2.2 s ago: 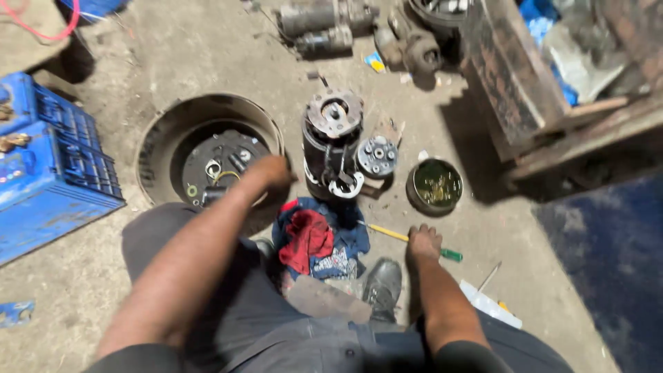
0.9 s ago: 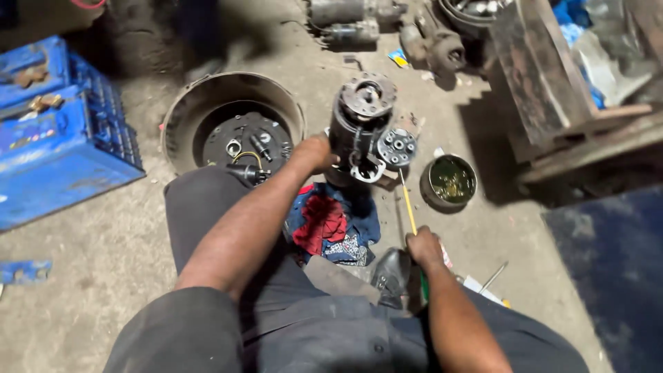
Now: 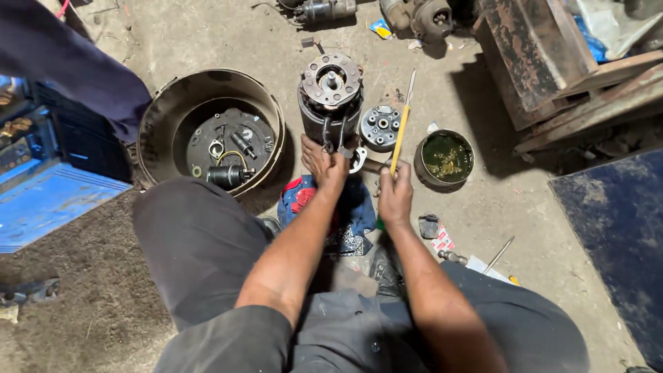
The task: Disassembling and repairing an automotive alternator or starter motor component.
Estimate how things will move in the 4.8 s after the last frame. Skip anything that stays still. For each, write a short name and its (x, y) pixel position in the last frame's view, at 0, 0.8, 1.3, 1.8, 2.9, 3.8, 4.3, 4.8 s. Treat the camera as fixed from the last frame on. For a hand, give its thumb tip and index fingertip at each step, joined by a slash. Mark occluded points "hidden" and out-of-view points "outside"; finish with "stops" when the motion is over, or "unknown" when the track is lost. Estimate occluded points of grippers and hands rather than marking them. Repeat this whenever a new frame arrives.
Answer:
long yellow screwdriver with green handle: (398, 147) (377, 160) (367, 165) (379, 171) (274, 110) (287, 89) (338, 97) (383, 104)
black cylindrical starter motor body: (329, 110) (324, 115) (329, 122) (331, 124) (348, 109) stops
left hand: (335, 150)/(301, 136) (302, 146)/(281, 130) (313, 117)/(351, 68) (313, 117)/(353, 72) (236, 38)/(256, 42) (252, 44)/(236, 30) unknown
right hand: (385, 169)/(387, 164) (378, 175)/(378, 178) (371, 177)/(375, 175) (384, 180)/(387, 176) (280, 133)/(276, 148) (325, 152)/(331, 133) (637, 250)/(631, 248) (467, 299)/(462, 297)

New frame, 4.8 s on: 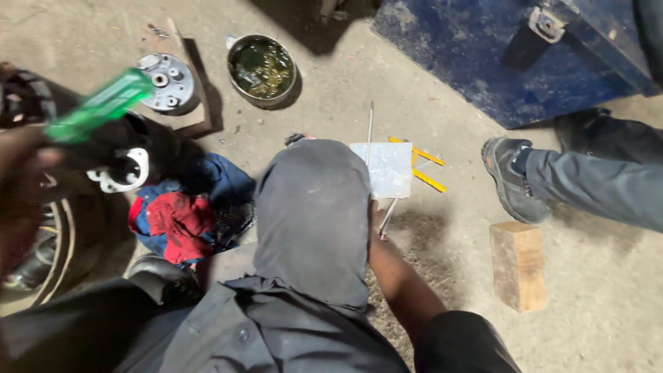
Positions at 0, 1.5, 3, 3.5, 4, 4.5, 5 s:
long yellow screwdriver with green handle: (21, 145) outside outside outside outside outside outside
red-handled pliers: hidden outside (139, 182) (8, 252) (3, 264) (11, 272) (9, 279)
left hand: (51, 199)/(58, 157) outside outside unknown
right hand: (366, 200)/(363, 201) (26, 175)/outside (106, 212)/(121, 193) outside/(25, 262) outside/(11, 279) outside/(15, 290) outside

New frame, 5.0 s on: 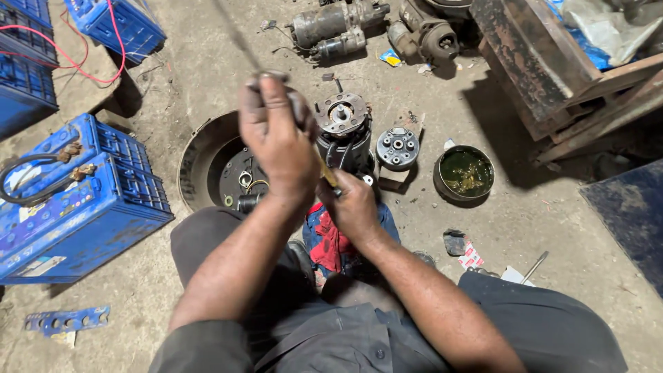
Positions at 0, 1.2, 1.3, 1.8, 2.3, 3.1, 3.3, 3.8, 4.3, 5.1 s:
long yellow screwdriver with green handle: (285, 119) (399, 213) (398, 213) (396, 203) (383, 186) (373, 176) stops
black cylindrical starter motor body: (345, 138) (351, 156) (351, 156) (351, 154) (353, 153) (360, 144) stops
carbon brush on wire lead: hidden hidden hidden hidden hidden hidden hidden (369, 166) (347, 161) (357, 155)
left hand: (258, 78)/(280, 81) (340, 158)/(369, 106) (342, 156)/(368, 105) (342, 159)/(364, 106) (339, 162)/(365, 112) (332, 168)/(355, 142) (333, 188)/(351, 174) (369, 177)/(364, 168) (348, 169)/(343, 164) (363, 161)/(354, 161)
right hand: (313, 185)/(321, 184) (396, 219)/(399, 216) (396, 219)/(399, 215) (395, 209)/(397, 207) (391, 182)/(383, 192) (384, 170)/(374, 167) stops

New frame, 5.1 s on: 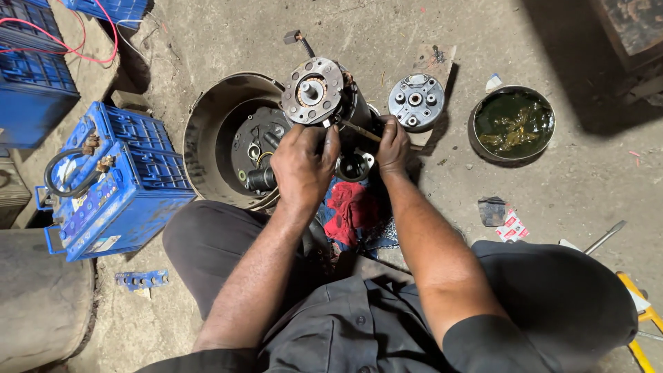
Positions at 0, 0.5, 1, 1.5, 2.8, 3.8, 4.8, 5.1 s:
long yellow screwdriver with green handle: (373, 136) (369, 134) (370, 135) (371, 140) (433, 211) (438, 217) stops
black cylindrical starter motor body: (330, 110) (330, 110) (330, 110) (330, 110) (292, 113) (303, 107) (295, 90) (289, 91)
left hand: (336, 130)/(325, 132) (327, 136)/(318, 127) (329, 132)/(318, 127) (327, 126)/(316, 119) (285, 119)/(274, 114) (284, 93)/(262, 71) (295, 115)/(288, 104) (289, 115)/(285, 102)
right hand: (392, 120)/(381, 118) (391, 120)/(380, 118) (390, 121)/(380, 119) (389, 126)/(383, 127) (448, 168)/(456, 157) (315, 70)/(320, 31) (303, 106)/(301, 26) (301, 109)/(300, 22)

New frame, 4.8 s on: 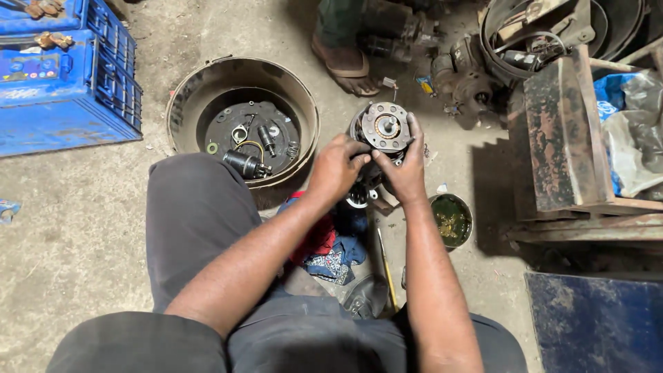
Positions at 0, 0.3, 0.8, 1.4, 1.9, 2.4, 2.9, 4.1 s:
black cylindrical starter motor body: (377, 143) (373, 141) (374, 140) (374, 140) (370, 144) (363, 142) (359, 164) (382, 157)
left hand: (367, 158)/(365, 147) (365, 155)/(365, 144) (365, 155)/(365, 145) (371, 153)/(364, 149) (353, 182)/(329, 165) (366, 170)/(331, 152) (337, 149)/(355, 128) (391, 190)/(353, 149)
right hand: (371, 155)/(410, 114) (372, 156)/(409, 111) (380, 155)/(409, 109) (375, 150)/(407, 110) (411, 151)/(415, 139) (403, 146)/(396, 140) (399, 144)/(385, 137) (426, 130)/(403, 115)

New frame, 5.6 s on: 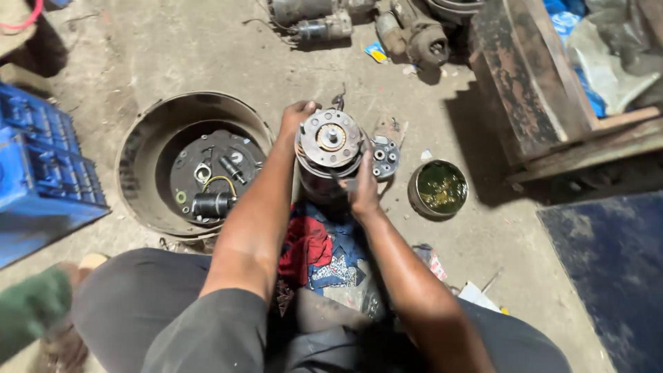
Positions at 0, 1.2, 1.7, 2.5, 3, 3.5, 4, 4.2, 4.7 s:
long yellow screwdriver with green handle: hidden (493, 272) (392, 231) (372, 255) (362, 230) (351, 193) (339, 199) stops
black cylindrical starter motor body: (330, 155) (320, 162) (319, 165) (324, 171) (321, 171) (322, 176) (329, 165) stops
carbon brush on wire lead: (350, 184) (350, 184) (350, 184) (350, 184) (350, 184) (350, 184) (346, 206) (351, 196) (351, 188)
left hand: (313, 102)/(317, 106) (328, 156)/(346, 110) (313, 165)/(309, 134) (321, 173)/(321, 143) (319, 179)/(356, 130) (317, 179)/(352, 131) (329, 206)/(329, 187) (333, 203)/(327, 190) (337, 194)/(327, 192)
right hand: (366, 161)/(366, 140) (495, 282)/(498, 269) (399, 261)/(402, 250) (380, 282)/(377, 274) (375, 245)/(362, 261) (361, 198)/(349, 212) (355, 198)/(347, 203) (357, 199)/(350, 197) (358, 200)/(354, 191)

